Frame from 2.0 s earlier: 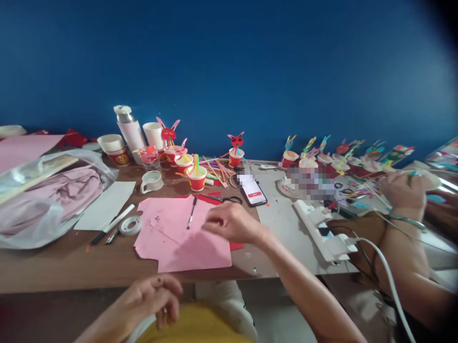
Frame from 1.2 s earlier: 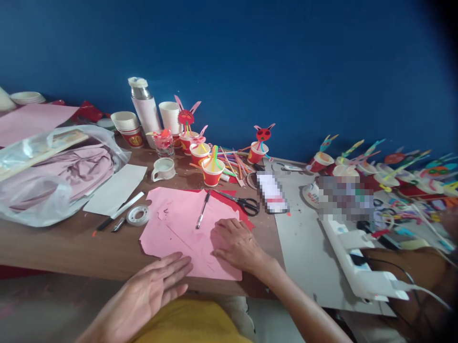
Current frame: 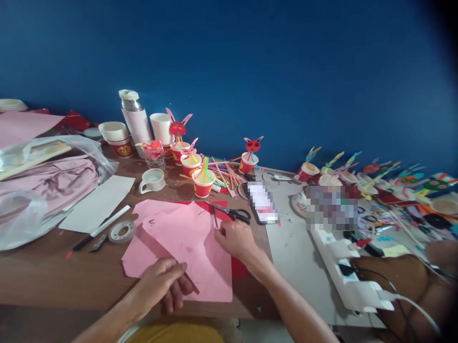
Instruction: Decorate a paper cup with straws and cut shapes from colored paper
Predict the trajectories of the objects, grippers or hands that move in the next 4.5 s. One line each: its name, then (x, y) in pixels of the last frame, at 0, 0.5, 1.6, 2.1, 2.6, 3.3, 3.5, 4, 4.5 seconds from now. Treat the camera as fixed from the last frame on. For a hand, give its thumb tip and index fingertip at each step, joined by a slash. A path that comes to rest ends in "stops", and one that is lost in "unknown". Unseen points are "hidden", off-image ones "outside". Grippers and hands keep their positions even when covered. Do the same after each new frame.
pink paper sheet with traced circle: (182, 244) (182, 248) (181, 244) (175, 246) (144, 192) (159, 222) (162, 219) (147, 180) (165, 182)
black-handled scissors: (233, 213) (233, 213) (233, 217) (229, 233) (212, 217) (211, 226) (211, 222) (198, 231) (196, 235)
black and clear pen: (215, 218) (229, 190) (232, 200) stops
left hand: (189, 260)/(186, 281) (178, 263)/(175, 278) (176, 263)/(174, 271) (169, 269)/(168, 268) (138, 240)/(135, 241) (174, 252)/(168, 264) (175, 249)/(169, 265) (154, 210)/(153, 215) (176, 211)/(177, 216)
right hand: (220, 230)/(223, 236) (231, 200)/(235, 204) (241, 223)/(236, 216) (238, 242)/(228, 229) (206, 233)/(204, 219) (196, 238)/(198, 223) (196, 234)/(199, 222) (190, 248)/(190, 231) (191, 251)/(188, 234)

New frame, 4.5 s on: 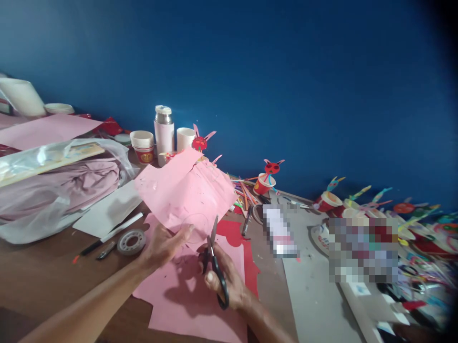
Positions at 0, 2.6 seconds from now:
left hand: (194, 228)/(194, 233) (192, 231)/(178, 243)

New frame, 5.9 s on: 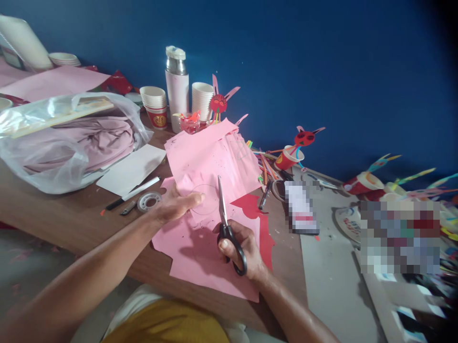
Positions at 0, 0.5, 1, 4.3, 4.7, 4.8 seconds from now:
pink paper sheet with traced circle: hidden (213, 174) (215, 176) (213, 189) (215, 189) (217, 188)
right hand: (219, 242)/(216, 236) (219, 244)/(215, 235) (221, 245)/(215, 236) (214, 256)/(210, 241) (216, 250)/(211, 239) (217, 247)/(214, 237)

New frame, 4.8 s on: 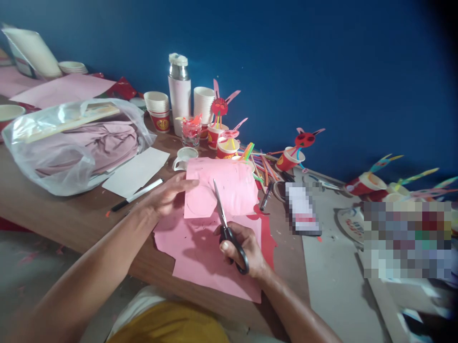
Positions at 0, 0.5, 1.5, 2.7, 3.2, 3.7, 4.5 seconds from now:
pink paper sheet with traced circle: (219, 189) (220, 188) (215, 195) (212, 198) (219, 192) (211, 213) (189, 211)
black-handled scissors: (226, 229) (225, 230) (222, 236) (221, 238) (223, 236) (211, 257) (225, 302)
left hand: (201, 187)/(205, 183) (202, 199)/(208, 191) (193, 206)/(204, 195) (191, 205)/(206, 191) (189, 191)/(205, 189) (196, 208)/(191, 203) (182, 215)/(180, 195)
right hand: (219, 246)/(216, 237) (218, 249)/(213, 236) (213, 262)/(209, 244) (211, 262)/(217, 246) (212, 256)/(209, 241) (200, 284)/(195, 262) outside/(214, 326)

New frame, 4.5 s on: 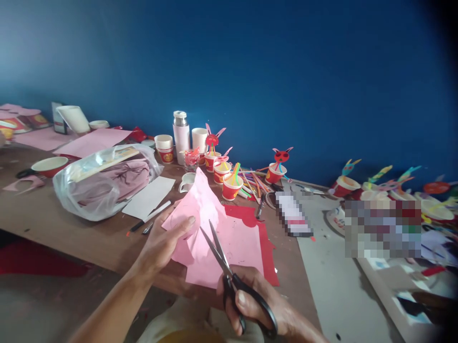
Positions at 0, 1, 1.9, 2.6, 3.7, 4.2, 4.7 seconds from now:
pink paper sheet with traced circle: (198, 215) (203, 224) (205, 229) (206, 230) (211, 232) (214, 235) (215, 241)
black-handled scissors: (229, 276) (210, 273) (210, 272) (211, 273) (214, 278) stops
left hand: (194, 216)/(190, 205) (195, 234)/(195, 232) (194, 243)/(192, 231) (193, 244)/(189, 227) (193, 247)/(186, 224) (198, 247)/(197, 225) (198, 248)/(201, 228)
right hand: (235, 299)/(223, 300) (209, 295)/(201, 291) (204, 298)/(199, 285) (206, 296)/(199, 285) (210, 303)/(207, 297) (212, 304)/(206, 297) (212, 306)/(209, 299)

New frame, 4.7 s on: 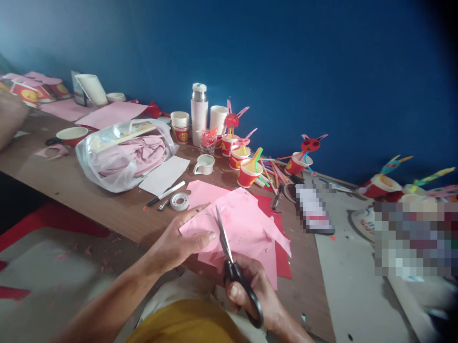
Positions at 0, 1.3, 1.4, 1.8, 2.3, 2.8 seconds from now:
pink paper sheet with traced circle: (233, 227) (220, 223) (218, 216) (211, 210) (220, 215) (221, 220)
black-handled scissors: (231, 265) (229, 257) (226, 253) (216, 247) (221, 246) (224, 248)
left hand: (216, 232)/(218, 212) (212, 224)/(216, 208) (209, 221)/(213, 211) (209, 212)/(199, 232) (213, 217)/(207, 231) (219, 220)/(212, 238)
right hand: (228, 291)/(223, 281) (224, 282)/(218, 274) (218, 276)/(213, 267) (205, 269)/(203, 261) (217, 269)/(207, 257) (220, 272)/(210, 259)

